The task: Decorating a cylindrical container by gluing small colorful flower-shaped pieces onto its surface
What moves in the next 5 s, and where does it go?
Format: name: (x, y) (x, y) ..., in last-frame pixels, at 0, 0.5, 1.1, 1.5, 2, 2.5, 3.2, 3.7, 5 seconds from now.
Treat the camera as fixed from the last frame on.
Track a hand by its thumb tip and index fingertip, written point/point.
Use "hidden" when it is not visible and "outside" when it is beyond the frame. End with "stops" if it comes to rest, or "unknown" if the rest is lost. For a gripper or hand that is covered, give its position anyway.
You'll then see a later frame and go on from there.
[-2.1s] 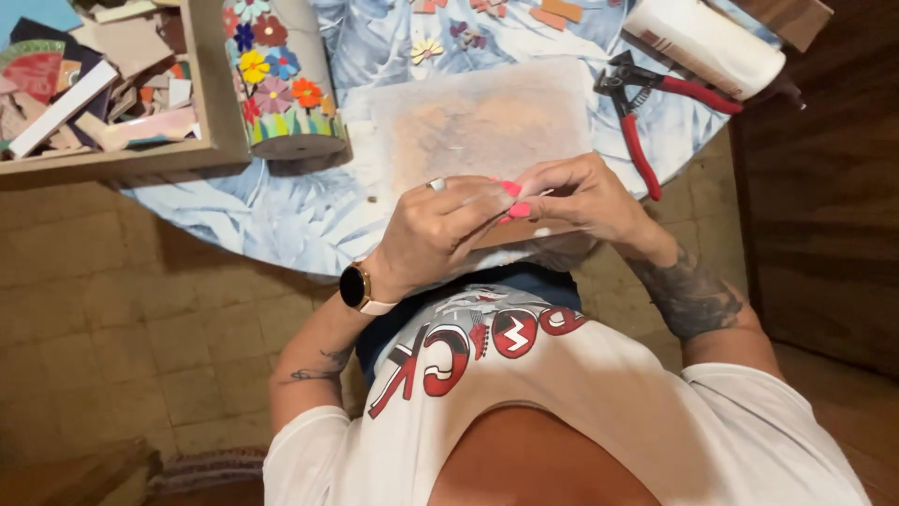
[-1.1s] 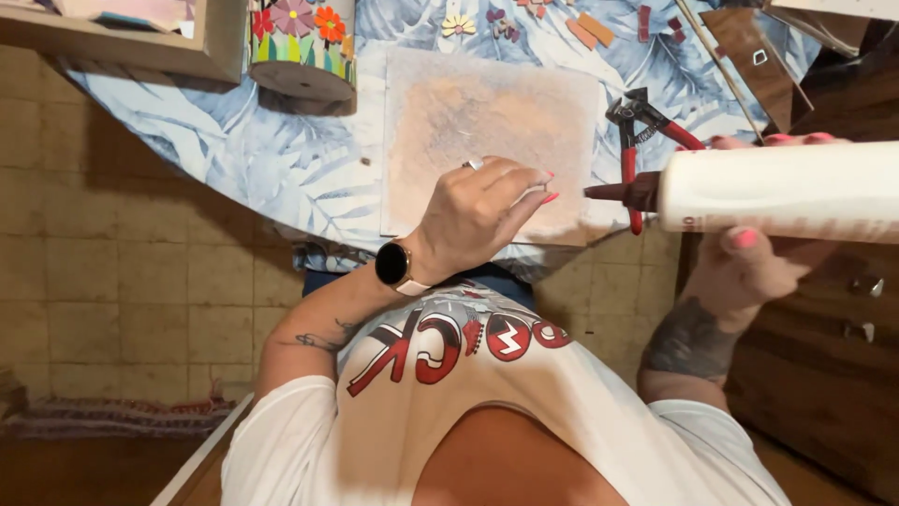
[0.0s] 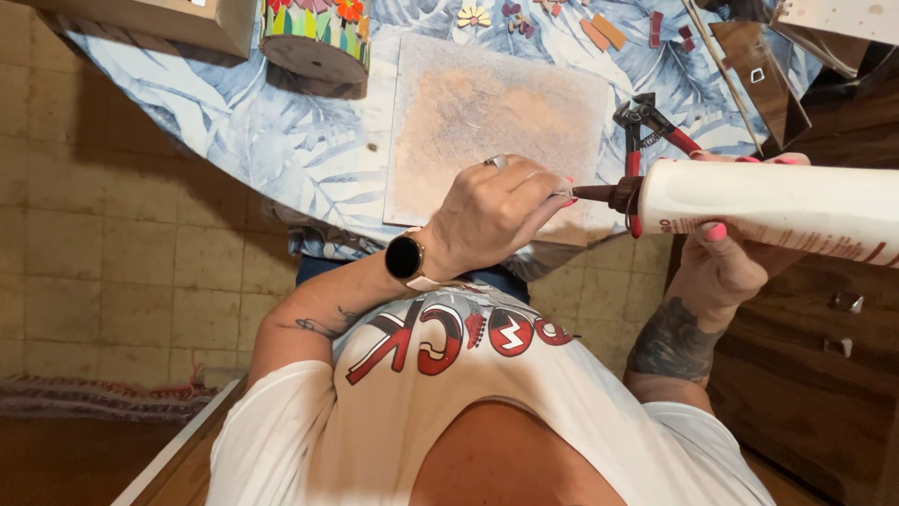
white glue bottle with brown nozzle: (775, 207) (777, 211) (776, 219) (780, 226) (778, 234) (776, 236) (775, 237) (829, 113) (644, 33)
tiny mosaic tile piece: (567, 193) (567, 195) (568, 197) (570, 198) (569, 202) (566, 203) (566, 205) (564, 208) outside
left hand: (569, 198)/(556, 188) (570, 198)/(555, 192) (570, 200)/(561, 193) (572, 202)/(563, 193) (569, 205)/(562, 198) (568, 206)/(563, 195) (568, 209)/(559, 200) (566, 214)/(558, 202) (331, 22)/(370, 31)
right hand: (709, 222)/(784, 155) (713, 225)/(775, 174) (715, 226)/(813, 190) (733, 216)/(766, 220) (717, 233)/(808, 218) (729, 243)/(807, 227) (714, 246)/(804, 227) (763, 254)/(761, 165) outside

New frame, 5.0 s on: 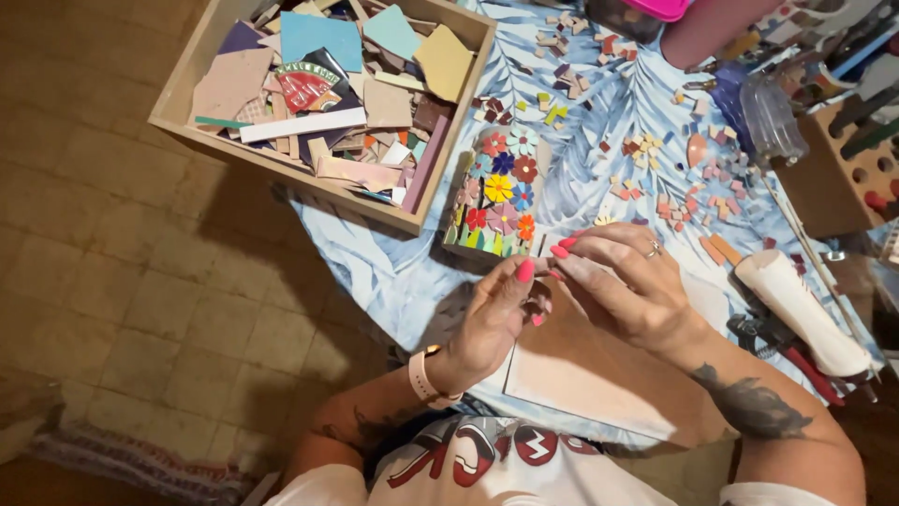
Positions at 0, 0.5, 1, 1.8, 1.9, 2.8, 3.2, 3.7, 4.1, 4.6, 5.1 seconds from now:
tiny mosaic tile piece: (545, 264) (528, 232) (519, 119) (516, 126) (515, 125) (521, 121) (519, 120) (519, 123) (520, 126) hidden hidden
left hand: (523, 268)/(546, 270) (494, 268)/(530, 241) (482, 338)/(487, 307) (476, 321)/(481, 298) (481, 309)/(485, 289) (525, 178)/(509, 128) (521, 187)/(508, 131) (531, 194)/(510, 133) (530, 195)/(508, 133) (530, 192)/(516, 122) (531, 190)/(526, 127)
right hand: (557, 266)/(558, 263) (534, 228)/(536, 222) (524, 123)/(525, 120) (524, 130)/(527, 131) (525, 129)/(528, 131) (531, 123)/(539, 131) (531, 126)/(541, 136) (526, 130)/(538, 135) (531, 128)/(544, 137) (554, 128)/(536, 107) (547, 153)/(544, 149)

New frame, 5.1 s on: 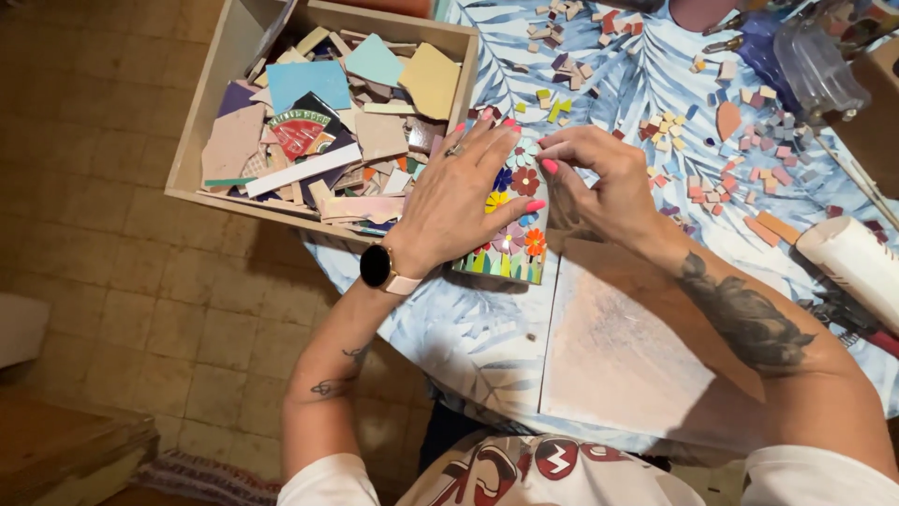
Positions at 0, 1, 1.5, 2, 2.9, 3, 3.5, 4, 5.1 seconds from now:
cylindrical container with flower mosaic: (511, 200) (511, 200) (511, 200) (511, 200) (511, 200) (511, 200) (510, 227) (510, 292) (508, 291)
left hand: (533, 202)/(519, 136) (532, 204)/(516, 138) (532, 205)/(517, 136) (531, 203)/(517, 137) (539, 223)/(509, 124) (536, 232)/(496, 123) (501, 267)/(477, 164) (492, 256)/(526, 223) (496, 284)/(498, 231)
right hand: (546, 159)/(542, 155) (537, 140)/(529, 138) (536, 144)/(527, 140) (547, 150)/(533, 134) (555, 162)/(533, 124) (557, 184)/(541, 121) (571, 164)/(549, 173) (558, 231)/(541, 208) (514, 323)/(500, 249)

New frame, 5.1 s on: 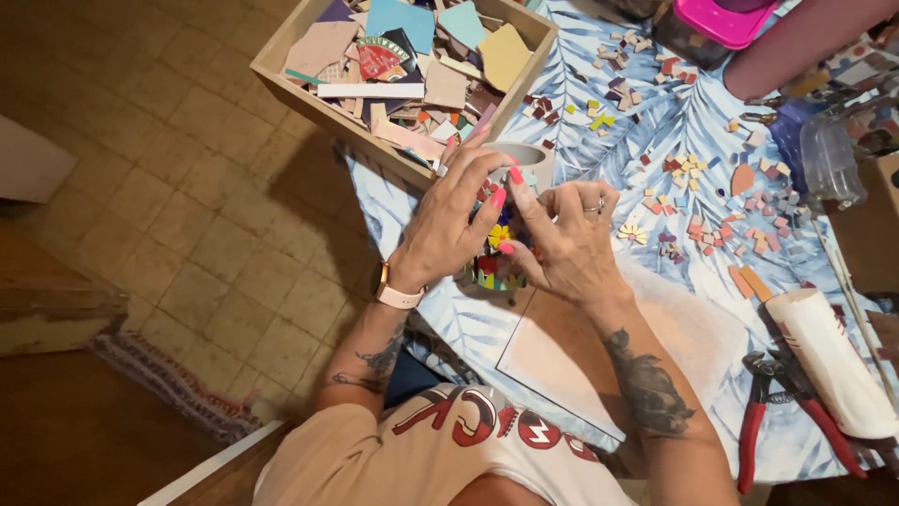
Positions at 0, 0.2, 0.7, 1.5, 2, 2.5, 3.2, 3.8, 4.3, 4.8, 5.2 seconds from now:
cylindrical container with flower mosaic: (506, 221) (507, 222) (508, 228) (506, 229) (504, 230) (503, 232) (505, 232) (516, 230) (516, 229) (514, 228) (525, 231)
right hand: (502, 244)/(512, 178) (502, 244)/(512, 176) (565, 216)/(554, 156) (540, 210)/(541, 170) (536, 216)/(537, 175) (526, 226)/(526, 179) (548, 205)/(549, 174) (553, 192)/(550, 179) (543, 197)/(551, 187) (545, 193)/(550, 187) (550, 195)/(549, 188)

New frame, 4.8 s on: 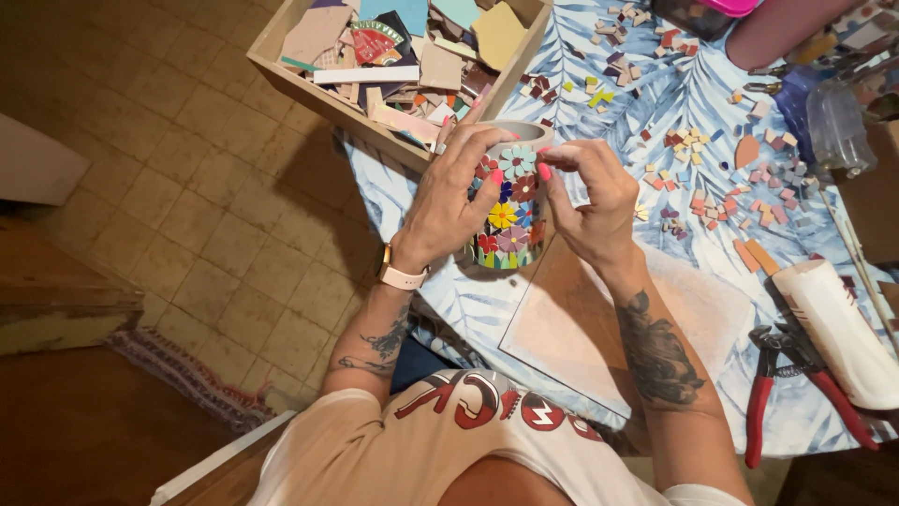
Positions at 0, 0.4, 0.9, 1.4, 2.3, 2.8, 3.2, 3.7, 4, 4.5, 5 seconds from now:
right hand: (539, 163)/(543, 156) (544, 165)/(543, 157) (546, 165)/(549, 159) (548, 165)/(552, 162) (551, 159)/(554, 144) (549, 160)/(544, 147) (550, 161)/(546, 149) (561, 152)/(560, 139) (543, 168)/(548, 166) stops

